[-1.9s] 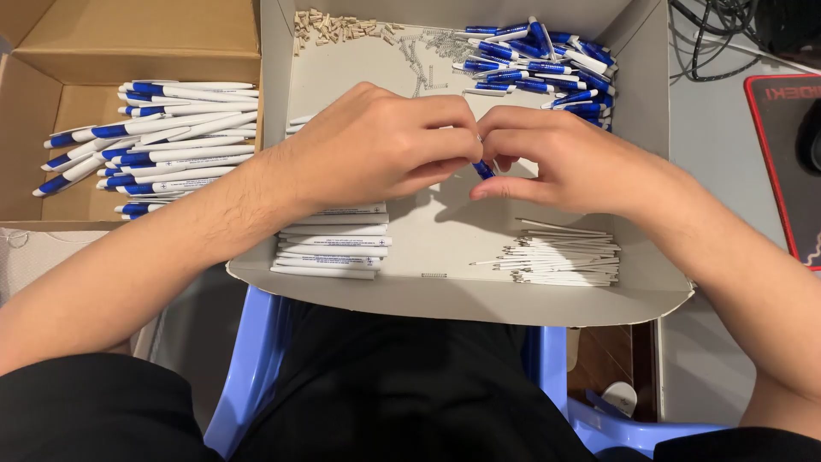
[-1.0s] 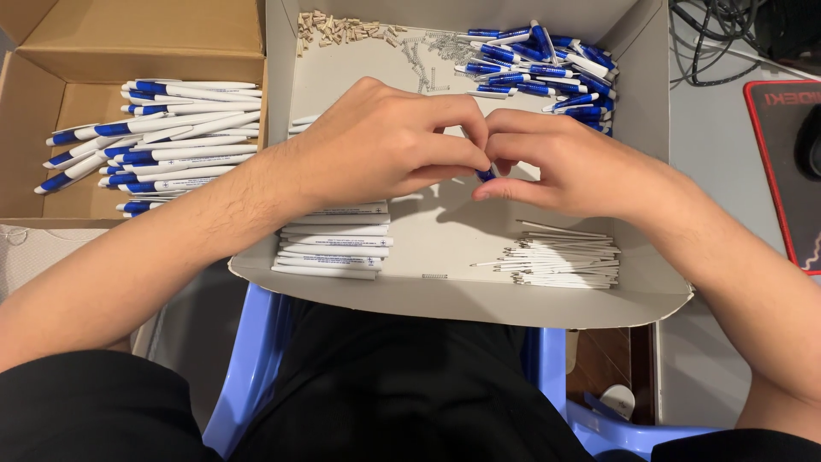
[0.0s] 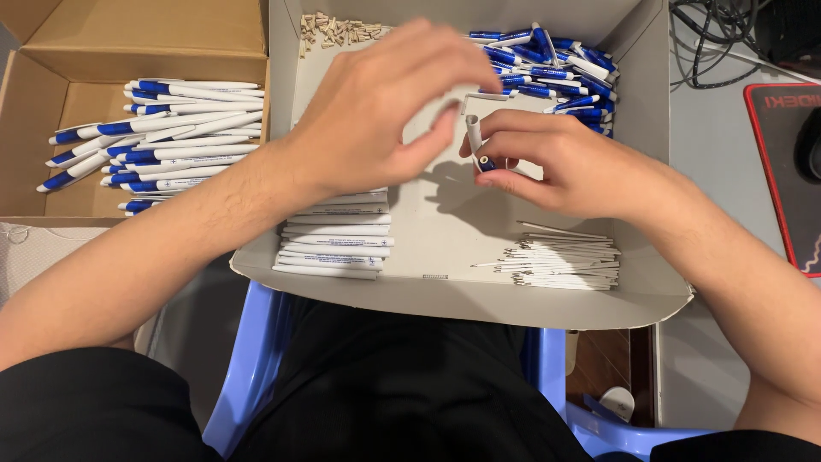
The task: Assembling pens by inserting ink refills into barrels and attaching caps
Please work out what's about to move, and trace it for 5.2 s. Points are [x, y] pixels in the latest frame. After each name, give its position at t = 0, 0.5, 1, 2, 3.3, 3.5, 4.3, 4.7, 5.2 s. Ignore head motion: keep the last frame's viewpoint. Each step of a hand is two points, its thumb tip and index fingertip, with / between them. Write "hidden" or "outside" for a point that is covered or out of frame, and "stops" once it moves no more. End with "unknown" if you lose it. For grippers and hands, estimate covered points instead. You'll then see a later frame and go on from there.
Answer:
white pen barrel: [473, 132] [476, 144] [451, 128] [443, 127] [448, 154] [449, 150] [460, 154] [452, 143] [442, 156]
blue pen cap with white clip: [486, 163] [487, 171] [507, 127] [506, 133] [492, 155] [493, 155] [483, 160] [484, 147] [478, 157]
small beige plastic plunger: [484, 159] [484, 167] [509, 123] hidden hidden hidden hidden hidden hidden
left hand: [443, 101]/[486, 89] [471, 158]/[469, 142] [451, 137]/[459, 118] [446, 136]/[445, 135] [451, 164]/[455, 160] [453, 162]/[457, 157] [461, 161]/[461, 160] [455, 143]/[448, 154] [456, 182]/[458, 153]
right hand: [484, 178]/[488, 177] [484, 188]/[473, 182] [498, 143]/[491, 143] [498, 143]/[485, 133] [484, 177]/[469, 154] [489, 168]/[500, 148] [490, 154]/[486, 170] [489, 163]/[488, 144] [494, 155]/[506, 183]

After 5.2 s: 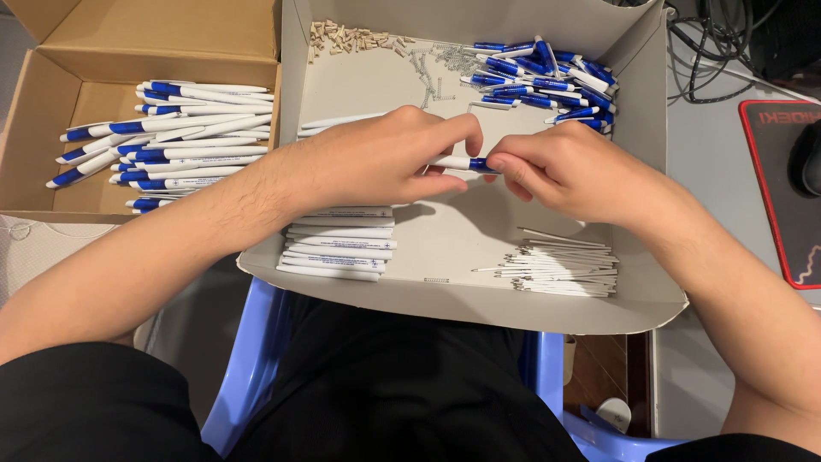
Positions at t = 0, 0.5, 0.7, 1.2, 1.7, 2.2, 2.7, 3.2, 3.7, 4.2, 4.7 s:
left hand: [461, 187]/[463, 159] [465, 165]/[444, 177] [460, 158]/[452, 174] [458, 179]/[462, 160] [463, 160]/[459, 170] [455, 179]/[463, 162] [459, 172]/[459, 166] [460, 180]/[461, 163] [460, 166]/[459, 169] [459, 186]/[470, 162] [463, 166]/[460, 174]
right hand: [498, 162]/[509, 190] [490, 175]/[483, 160] [492, 184]/[493, 160] [498, 166]/[502, 180] [489, 188]/[484, 166] [494, 167]/[485, 173] [495, 182]/[491, 163] [493, 169]/[499, 172] [500, 176]/[493, 154] [499, 156]/[516, 189] [493, 168]/[499, 174]

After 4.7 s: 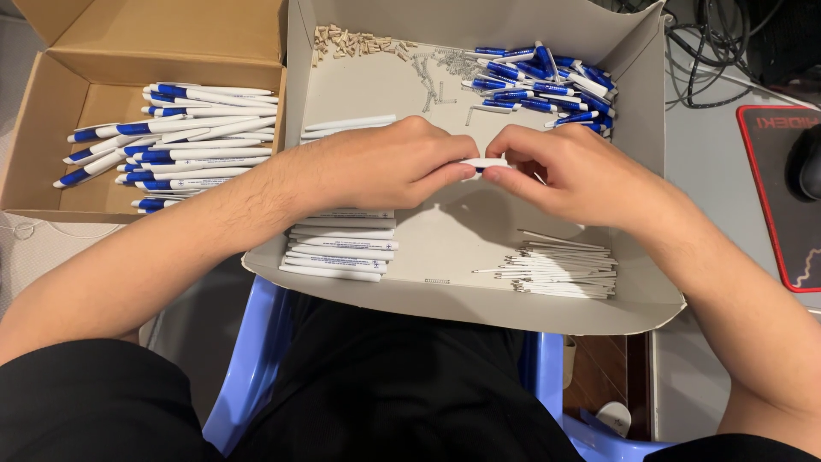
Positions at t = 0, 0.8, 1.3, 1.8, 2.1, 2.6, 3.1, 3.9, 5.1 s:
white pen barrel: [456, 165] [457, 164] [455, 154] [459, 175] [453, 196] [133, 136] hidden hidden hidden
blue pen cap with white clip: [490, 164] [486, 163] [497, 159] [507, 179] [488, 203] [73, 31] hidden hidden hidden
thin white ink refill: hidden hidden hidden hidden hidden hidden hidden [538, 223] [558, 174]
left hand: [464, 168]/[461, 176] [465, 178]/[469, 163] [458, 175]/[470, 146] [446, 189]/[441, 189] [432, 202]/[432, 191] [108, 80]/[134, 68] [158, 151]/[177, 174] [348, 94]/[363, 88] [466, 124]/[466, 117]
right hand: [494, 170]/[499, 176] [500, 162]/[509, 193] [515, 161]/[517, 153] [503, 188]/[533, 183] [500, 210]/[522, 235] [549, 186]/[556, 190] [545, 218]/[559, 237] [559, 226]/[569, 236] [562, 180]/[546, 181]

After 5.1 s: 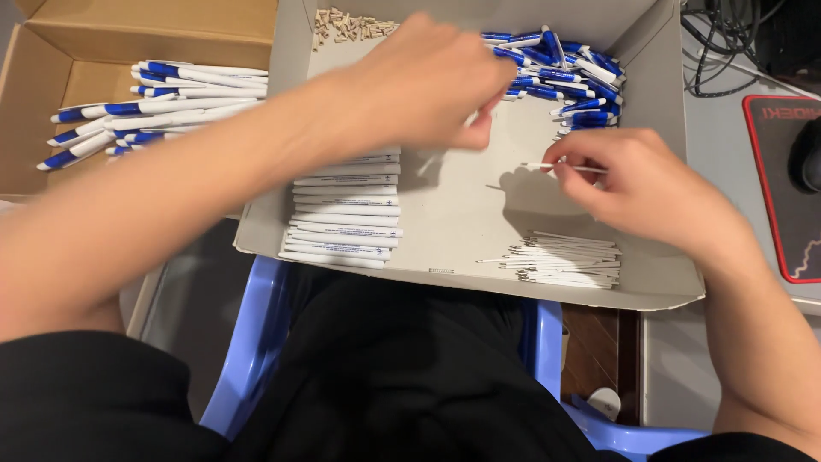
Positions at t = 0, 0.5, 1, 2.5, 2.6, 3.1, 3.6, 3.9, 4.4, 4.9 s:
thin white ink refill: [564, 167] [535, 181] [526, 187] [538, 176] [538, 175] [539, 176] [536, 177] [543, 170] [537, 167] [509, 179]
small metal spring: hidden [481, 182] [476, 180] [505, 174] [506, 175] [505, 176] [503, 178] [509, 168] [503, 165] hidden
white pen barrel: [354, 110] [354, 110] [354, 110] [354, 110] [354, 110] [373, 108] [376, 107] [394, 59] [442, 164] [450, 184]
left hand: [471, 114]/[471, 106] [461, 182]/[466, 180] [459, 178]/[461, 184] [342, 96]/[343, 109] [342, 93]/[344, 105] [342, 98]/[336, 104] [344, 98]/[342, 103] [380, 76]/[370, 63] [425, 169]/[434, 166] [434, 184]/[443, 183]
right hand: [568, 174]/[552, 174] [532, 186]/[522, 183] [521, 195]/[511, 185] [527, 182]/[526, 179] [527, 183]/[529, 178] [530, 180]/[527, 186] [527, 184]/[524, 184] [531, 176]/[532, 174] [528, 173]/[529, 175] [513, 187]/[506, 184]

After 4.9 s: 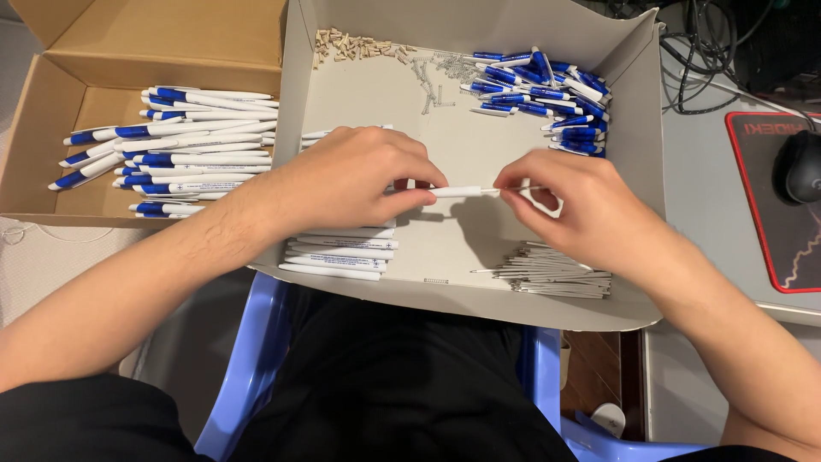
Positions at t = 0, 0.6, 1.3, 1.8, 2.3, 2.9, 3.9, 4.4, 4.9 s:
thin white ink refill: [503, 190] [481, 170] hidden hidden hidden hidden hidden hidden hidden
white pen barrel: [443, 193] [442, 193] [434, 190] [441, 198] [443, 191] [450, 172] [485, 153] [502, 126] [502, 129]
blue pen cap with white clip: hidden hidden [488, 113] [499, 122] [514, 137] [496, 177] [501, 148] [498, 151] [498, 154]
left hand: [431, 195]/[440, 195] [428, 202]/[428, 205] [420, 191]/[460, 160] [424, 198]/[482, 152] [424, 196]/[473, 144] [438, 189]/[433, 171] [421, 155]/[426, 121] [300, 36]/[316, 46] [307, 48]/[314, 64]
right hand: [507, 198]/[500, 195] [519, 181]/[500, 146] [520, 144]/[506, 115] [512, 138]/[499, 118] [506, 145]/[514, 136] [496, 197]/[470, 181] [489, 169]/[471, 149] [491, 165]/[482, 154] [490, 167]/[482, 154]

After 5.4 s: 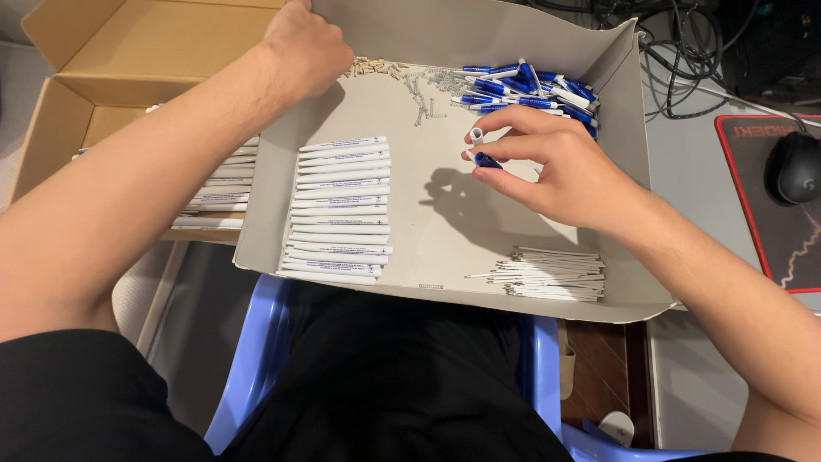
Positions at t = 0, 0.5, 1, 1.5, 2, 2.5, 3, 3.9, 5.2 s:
white pen barrel: [475, 136] [473, 135] [471, 143] hidden hidden hidden [471, 136] [411, 148] [432, 198]
blue pen cap with white clip: [485, 160] [482, 158] [481, 159] [481, 164] [481, 161] [485, 157] [496, 155] [519, 152] [485, 197]
small beige plastic plunger: hidden hidden [475, 138] [478, 154] hidden hidden hidden [507, 148] hidden
left hand: [303, 62]/[309, 81] [369, 47]/[387, 62] [477, 138]/[475, 138] [475, 149]/[474, 152] [470, 165]/[485, 162] [475, 157]/[473, 160] [496, 153]/[493, 135] [406, 175]/[424, 139] [405, 210]/[430, 195]
right hand: [478, 174]/[470, 159] [477, 172]/[469, 160] [472, 176]/[466, 166] [473, 178]/[464, 163] [473, 175]/[461, 163] [475, 167]/[463, 160] [478, 162]/[471, 161] [507, 163]/[500, 167] [481, 213]/[468, 191]

